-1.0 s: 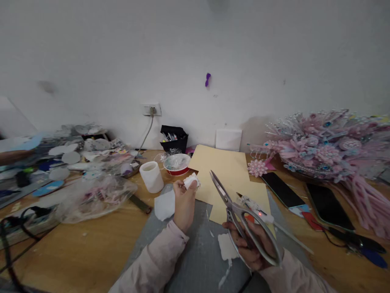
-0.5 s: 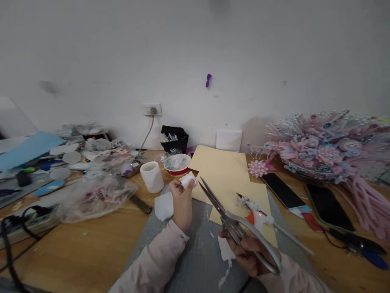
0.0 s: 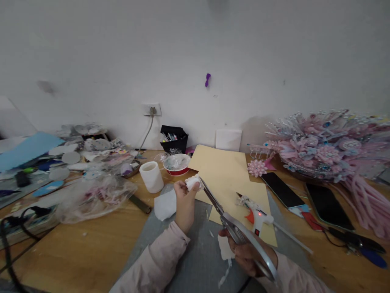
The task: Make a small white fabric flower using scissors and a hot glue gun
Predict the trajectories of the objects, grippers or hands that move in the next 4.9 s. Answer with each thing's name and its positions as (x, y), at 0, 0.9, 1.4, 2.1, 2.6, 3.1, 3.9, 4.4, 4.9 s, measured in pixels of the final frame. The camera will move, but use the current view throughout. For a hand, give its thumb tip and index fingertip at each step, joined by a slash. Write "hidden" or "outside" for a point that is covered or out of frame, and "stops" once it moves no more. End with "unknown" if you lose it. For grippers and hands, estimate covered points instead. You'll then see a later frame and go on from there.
large silver scissors: (229, 221) (232, 217) (231, 220) (229, 224) (228, 224) (233, 219) (235, 216) (216, 220) (205, 214)
small folded white fabric piece: (193, 182) (193, 183) (189, 179) (190, 180) (190, 180) (190, 181) (205, 188) (205, 188) (210, 196)
left hand: (196, 183)/(186, 185) (195, 183)/(185, 185) (191, 179)/(181, 180) (192, 181)/(183, 181) (193, 180)/(183, 180) (193, 181)/(184, 181) (208, 189)/(200, 179) (208, 189)/(201, 181) (215, 196)/(209, 185)
right hand: (232, 242)/(219, 237) (237, 243)/(223, 231) (236, 243)/(222, 235) (230, 242)/(222, 236) (229, 242)/(219, 234) (232, 232)/(223, 228) (238, 229)/(224, 230) (221, 235)/(223, 230) (223, 216)/(229, 220)

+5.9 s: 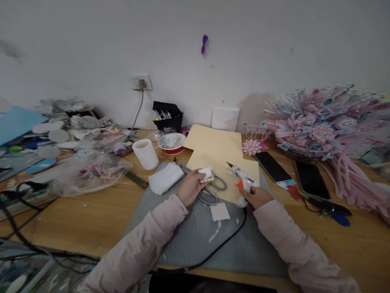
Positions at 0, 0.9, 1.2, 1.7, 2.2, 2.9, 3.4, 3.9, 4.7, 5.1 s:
white hot glue gun: (245, 181) (241, 193) (237, 197) (236, 198) (236, 199) (236, 198) (237, 198) (238, 198) (246, 187) (249, 183)
right hand: (238, 189)/(248, 200) (230, 204)/(229, 199) (228, 211)/(227, 208) stops

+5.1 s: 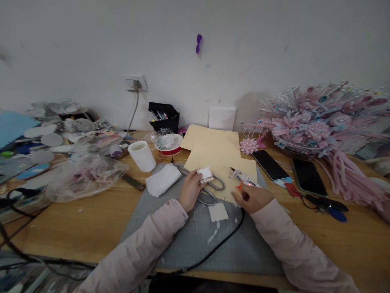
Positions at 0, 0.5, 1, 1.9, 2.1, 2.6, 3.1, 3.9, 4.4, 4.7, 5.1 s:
small folded white fabric piece: (205, 174) (206, 175) (211, 177) (224, 190) (224, 191) (225, 191) (224, 190) (224, 191) (224, 193) (221, 198) (221, 199)
scalloped white fabric square: (218, 212) (221, 201) (226, 195) (228, 196) (228, 196) (228, 196) (228, 196) (227, 195) (227, 198) (223, 201) (223, 202)
left hand: (203, 174)/(204, 170) (205, 175)/(206, 171) (212, 177)/(212, 174) (226, 190)/(227, 185) (227, 191)/(228, 185) (228, 192)/(229, 186) (229, 196)/(228, 187) (229, 197)/(225, 187) (231, 199)/(228, 196) (232, 207)/(225, 210) (232, 206)/(225, 211)
right hand: (232, 195)/(240, 201) (227, 199)/(224, 203) (232, 189)/(234, 190) (232, 189)/(233, 190) (232, 188)/(235, 192) (232, 188)/(237, 194) (232, 189)/(236, 194) (231, 190)/(232, 189) (232, 190)/(232, 193) (229, 195)/(229, 197) (229, 197)/(228, 197)

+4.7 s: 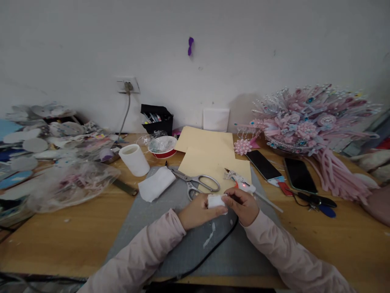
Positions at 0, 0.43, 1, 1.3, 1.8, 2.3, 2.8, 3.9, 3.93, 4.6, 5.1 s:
small folded white fabric piece: (216, 200) (215, 201) (213, 194) (210, 191) (212, 193) (215, 201) (219, 194) (220, 197) (219, 196) (220, 202) (220, 197)
scalloped white fabric square: (218, 203) (217, 204) (214, 199) (212, 194) (213, 196) (215, 204) (219, 196) (220, 199) (219, 198) (220, 203) (220, 198)
left hand: (227, 209)/(219, 212) (226, 208)/(219, 213) (220, 195)/(219, 206) (216, 189)/(217, 197) (218, 191)/(219, 203) (223, 208)/(216, 214) (223, 199)/(224, 203) (225, 201)/(217, 205) (224, 201)/(217, 205) (227, 208)/(215, 209) (221, 201)/(220, 190)
right hand: (223, 197)/(224, 198) (223, 198)/(222, 199) (221, 196)/(222, 210) (214, 210)/(216, 207) (221, 197)/(221, 199) (223, 202)/(224, 204) (222, 199)/(222, 196) (224, 198)/(224, 201) (224, 198)/(224, 200) (225, 198)/(222, 203) (227, 198)/(220, 196)

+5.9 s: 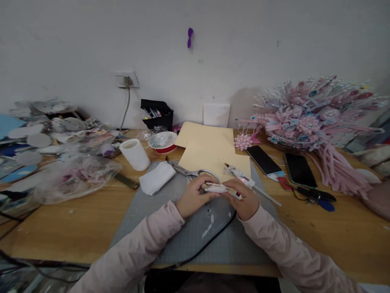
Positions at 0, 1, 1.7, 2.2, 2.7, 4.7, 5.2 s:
small folded white fabric piece: (216, 188) (218, 188) (196, 169) (195, 167) (197, 169) (203, 175) (202, 174)
scalloped white fabric square: (216, 189) (218, 189) (197, 170) (196, 167) (198, 170) (203, 176) (202, 176)
white hot glue gun: (242, 178) (242, 178) (238, 179) (240, 170) (250, 177) hidden hidden
left hand: (218, 194)/(217, 184) (217, 192)/(217, 186) (196, 172)/(197, 166) (196, 168)/(195, 164) (196, 172)/(197, 168) (197, 177)/(203, 172) (198, 176)/(202, 171)
right hand: (222, 191)/(220, 187) (225, 189)/(222, 185) (231, 187)/(240, 203) (231, 180)/(235, 185) (238, 183)/(230, 180) unknown

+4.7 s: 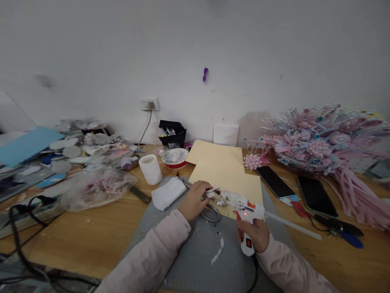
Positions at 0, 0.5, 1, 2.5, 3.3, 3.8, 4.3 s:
small folded white fabric piece: (213, 193) (212, 193) (211, 192) (209, 191) (223, 200) (229, 203) (231, 208)
scalloped white fabric square: (213, 195) (212, 194) (211, 193) (210, 192) (223, 201) (229, 205) (231, 210)
white hot glue gun: hidden hidden (245, 209) (245, 201) (240, 199) stops
left hand: (207, 195)/(213, 190) (208, 194)/(212, 189) (208, 195)/(212, 190) (212, 191)/(205, 191) (226, 204)/(215, 202) (230, 210)/(224, 205) (228, 210)/(224, 209)

